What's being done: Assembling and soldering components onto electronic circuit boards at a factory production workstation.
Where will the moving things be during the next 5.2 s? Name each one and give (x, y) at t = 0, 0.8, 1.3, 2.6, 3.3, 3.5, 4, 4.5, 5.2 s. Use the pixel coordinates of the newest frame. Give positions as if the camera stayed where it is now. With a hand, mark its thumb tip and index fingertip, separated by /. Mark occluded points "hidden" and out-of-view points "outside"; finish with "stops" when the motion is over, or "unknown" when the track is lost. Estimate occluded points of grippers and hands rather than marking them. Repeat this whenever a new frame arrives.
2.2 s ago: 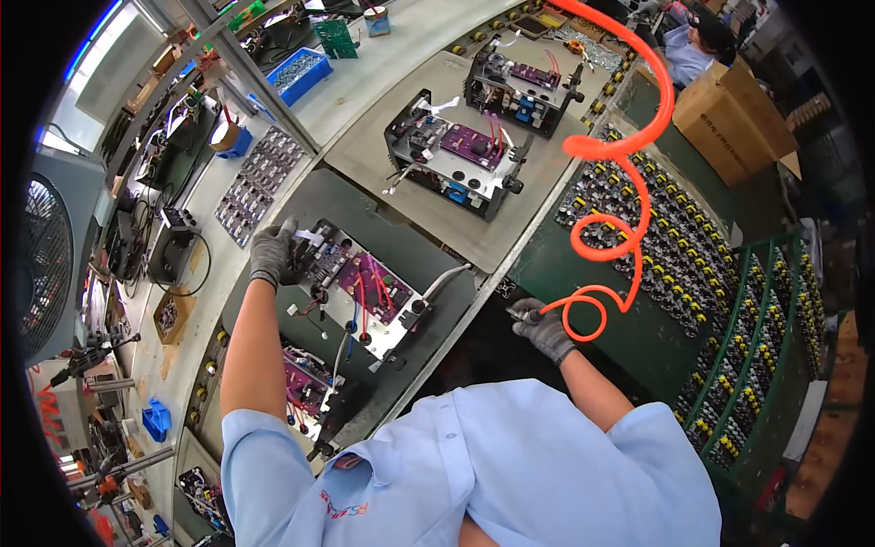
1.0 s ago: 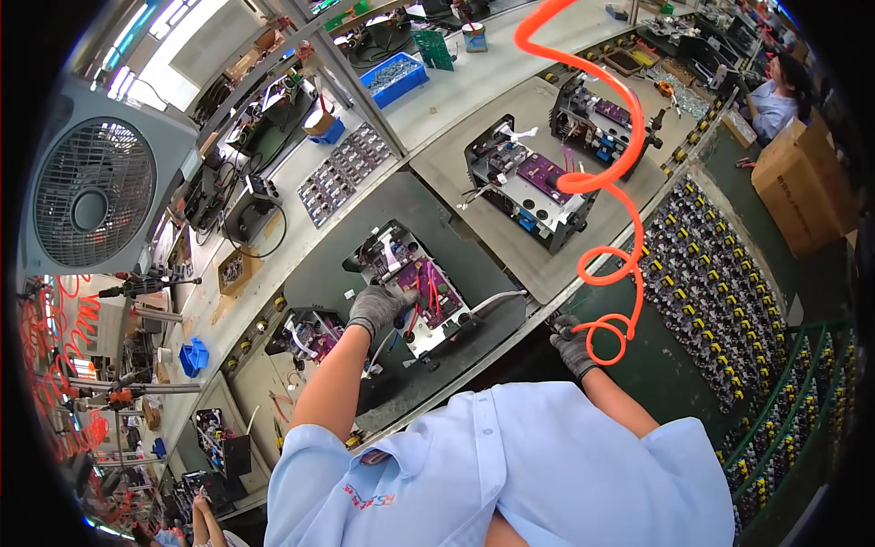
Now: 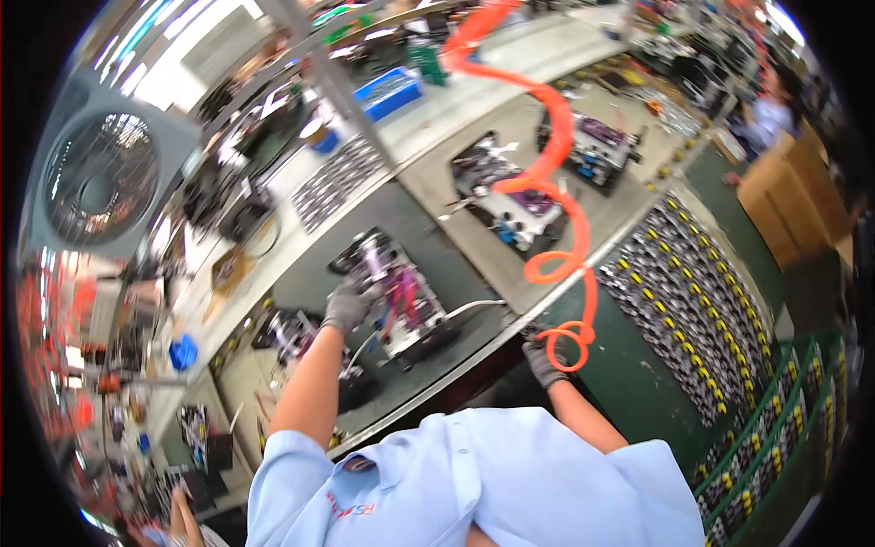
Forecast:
open black chassis with purple board: (301, 345) (311, 358) stops
small circuit board with yellow transformer: hidden hidden hidden (734, 393) (736, 381) (695, 392) (601, 409) (588, 414) (348, 453)
small circuit board with yellow transformer: hidden hidden hidden (765, 355) (765, 355) (765, 355) (753, 352) (770, 350) (365, 420)
left hand: (379, 289)/(368, 296) (299, 372)/(280, 373) (320, 361)/(289, 358) (437, 435)/(433, 439) (693, 401)/(681, 385) (706, 389)/(690, 388) (609, 404)/(599, 404) (596, 413)/(588, 411) (354, 466)/(358, 444)
right hand: (529, 344)/(532, 340) (386, 333)/(385, 305) (393, 336)/(401, 306) (728, 401)/(736, 398) (732, 390)/(733, 385) (712, 399)/(715, 385) (749, 353)/(756, 343) (771, 354)/(777, 351) (379, 424)/(372, 405)

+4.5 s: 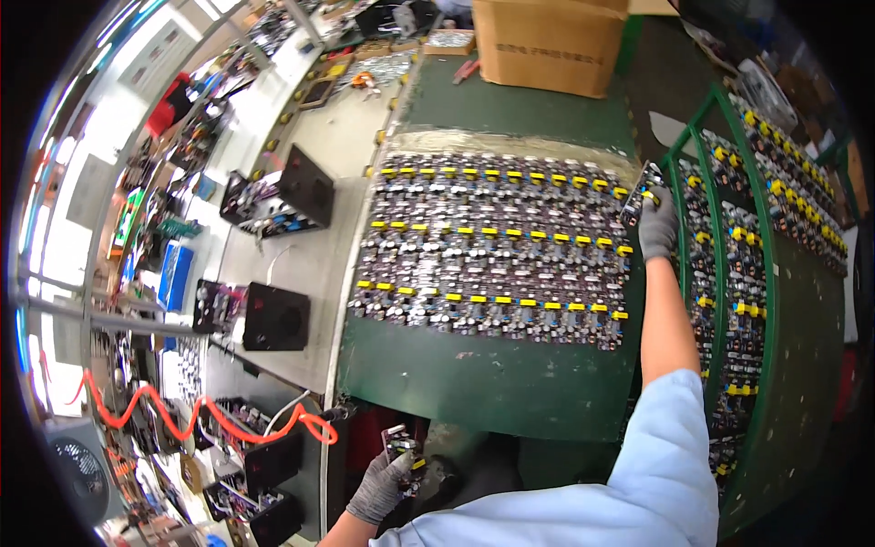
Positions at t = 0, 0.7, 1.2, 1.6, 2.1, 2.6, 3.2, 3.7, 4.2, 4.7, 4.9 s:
small circuit board with yellow transformer: (406, 458) outside outside outside outside outside (234, 464) (246, 454) stops
small circuit board with yellow transformer: (641, 194) (231, 544) (248, 521) (255, 514) (250, 530) stops
left hand: (410, 456)/(415, 450) outside outside outside outside outside/(243, 540) outside/(279, 538) (315, 545)/(322, 538) outside outside outside
right hand: (648, 196)/(654, 186) (235, 544)/(225, 534) (249, 520)/(245, 517) (256, 512)/(253, 510) (253, 530)/(242, 523) outside (241, 460)/(232, 453) (250, 448)/(244, 440) (237, 441)/(225, 439) (318, 536)/(313, 533) (327, 525)/(322, 521)

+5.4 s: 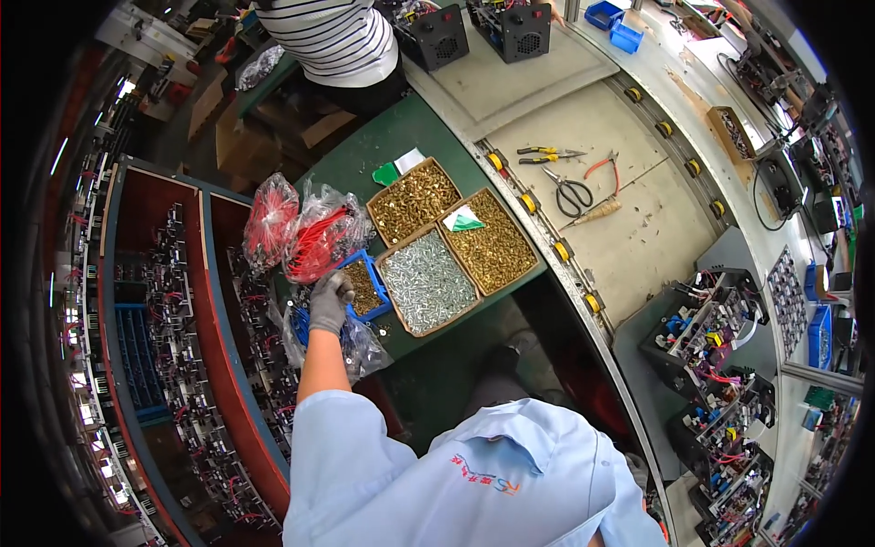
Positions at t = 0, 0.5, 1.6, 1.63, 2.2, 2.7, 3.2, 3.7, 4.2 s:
pneumatic screwdriver with orange coiled hose: hidden (646, 519) (752, 504) (758, 497) (791, 416) (809, 415) (796, 418) stops
handful of small brass screws: (339, 282) (332, 279) hidden hidden (715, 321) (709, 324) (713, 325) (714, 318) (716, 326)
left hand: (341, 275)/(342, 274) (326, 261)/(328, 264) (720, 285)/(717, 301) (720, 293)/(716, 307) (723, 305)/(716, 330) (718, 312)/(705, 331) (725, 307)/(716, 334) (725, 304)/(718, 330) (729, 310)/(713, 338)
right hand: (622, 461)/(623, 456) (642, 473)/(647, 472) (759, 497)/(767, 492) (766, 489)/(777, 483) (805, 397)/(821, 390) (799, 386)/(812, 387) (807, 398)/(820, 390) (804, 389)/(820, 386) (797, 389)/(819, 387)

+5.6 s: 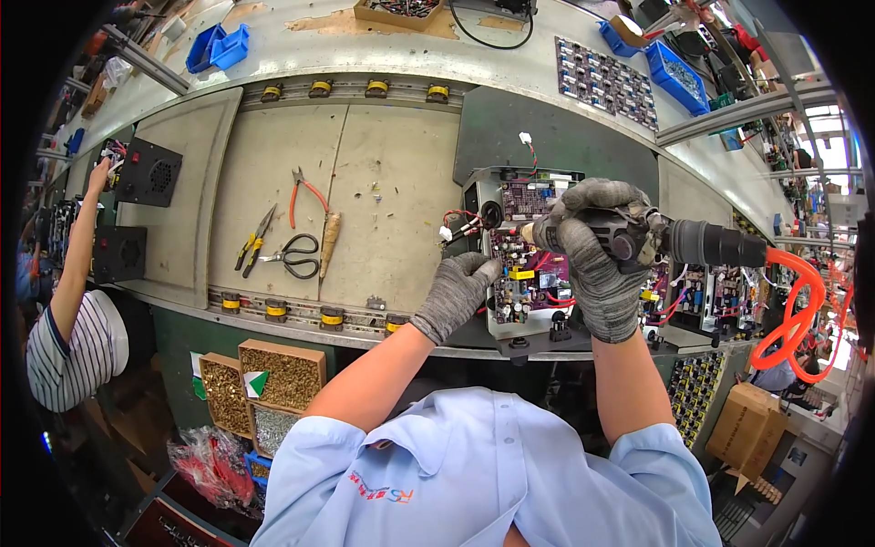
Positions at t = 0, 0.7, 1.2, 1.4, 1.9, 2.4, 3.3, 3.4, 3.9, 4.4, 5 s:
pneumatic screwdriver with orange coiled hose: (643, 239) (613, 214) (703, 372) (703, 362) (700, 353) (706, 372) (668, 242) (666, 238) (646, 200) (699, 302) (678, 390)
handful of small brass screws: hidden (460, 283) (485, 296) (494, 297) (485, 291) (493, 289) hidden hidden hidden hidden (483, 330)
left hand: (498, 261)/(493, 262) (468, 252)/(477, 268) (479, 285)/(487, 297) (487, 284)/(495, 293) (480, 273)/(495, 291) (494, 265)/(505, 288) (493, 284)/(490, 289) (497, 286)/(493, 290) (496, 285)/(494, 285) (451, 288)/(465, 295) (469, 324)/(480, 327)
right hand: (570, 222)/(593, 194) (538, 226)/(561, 192) (653, 366)/(693, 326) (662, 356)/(698, 320) (653, 344)/(700, 309) (642, 362)/(691, 333) (609, 218)/(624, 197) (596, 219)/(612, 197) (569, 199)/(588, 175) (625, 277)/(651, 250) (630, 385)/(663, 349)

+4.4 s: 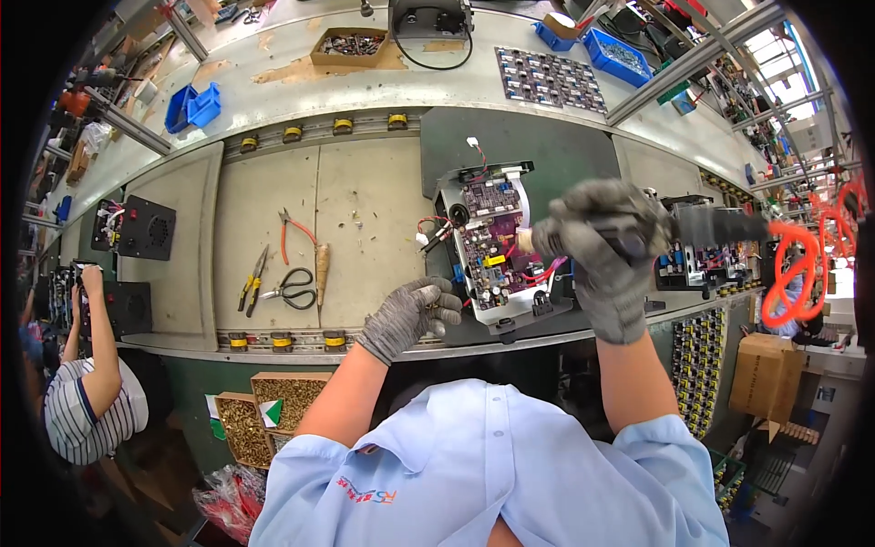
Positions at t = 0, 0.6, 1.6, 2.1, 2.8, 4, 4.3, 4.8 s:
pneumatic screwdriver with orange coiled hose: (643, 232) (653, 321) (643, 324) (646, 332) (634, 315) (598, 320) (627, 317) (613, 315)
left hand: (435, 287)/(449, 292) (456, 314)/(467, 318) (454, 303)/(467, 311) (469, 301)/(475, 321) (461, 299)/(470, 321) (454, 304)/(460, 311) (462, 299)/(466, 308) (471, 292)/(472, 301)
right hand: (568, 229)/(585, 200) (603, 324)/(626, 286) (581, 337)/(614, 294) (588, 346)/(624, 307) (586, 324)/(618, 287) (521, 325)/(539, 300) (554, 323)/(582, 290) (545, 318)/(571, 287)

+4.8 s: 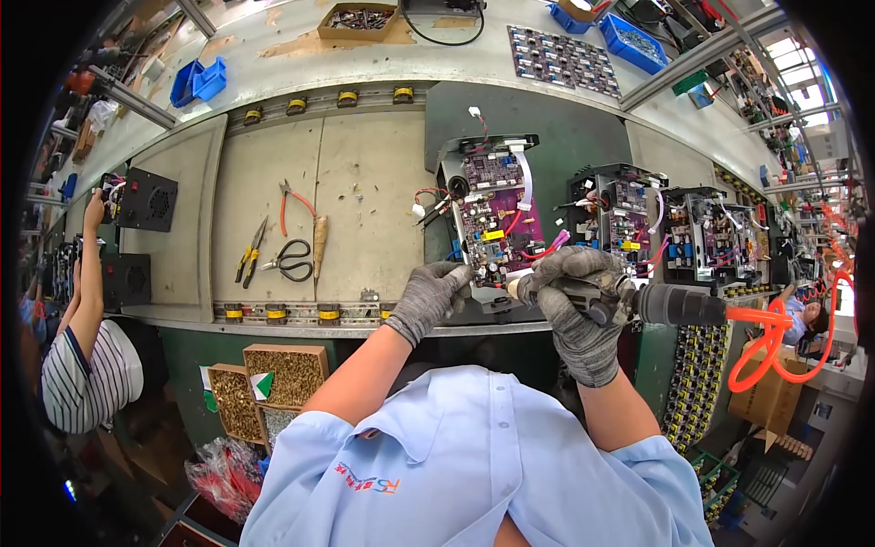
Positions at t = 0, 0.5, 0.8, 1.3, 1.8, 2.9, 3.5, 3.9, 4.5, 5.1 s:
pneumatic screwdriver with orange coiled hose: (615, 298) (609, 298) (593, 303) (599, 310) (415, 244) (557, 273) (635, 336) (654, 341) (672, 327) (668, 311)
handful of small brass screws: hidden hidden hidden hidden hidden (409, 315) (422, 330) (444, 327) (475, 299) (465, 292)
left hand: (469, 268)/(470, 279) (469, 267)/(472, 282) (470, 265)/(470, 281) (413, 283)/(419, 282) (396, 306)/(406, 306) (396, 312)/(404, 319) (406, 331)/(422, 341) (429, 325)/(442, 334) (470, 290)/(470, 315) (455, 279)/(463, 307)
right hand: (541, 297)/(571, 265) (533, 298)/(558, 271) (503, 301)/(520, 282) (517, 304)/(536, 276) (400, 281)/(400, 254) (468, 311)/(475, 262) (600, 363)/(625, 294) (612, 365)/(642, 302) (635, 348)/(667, 290) (651, 329)/(682, 268)

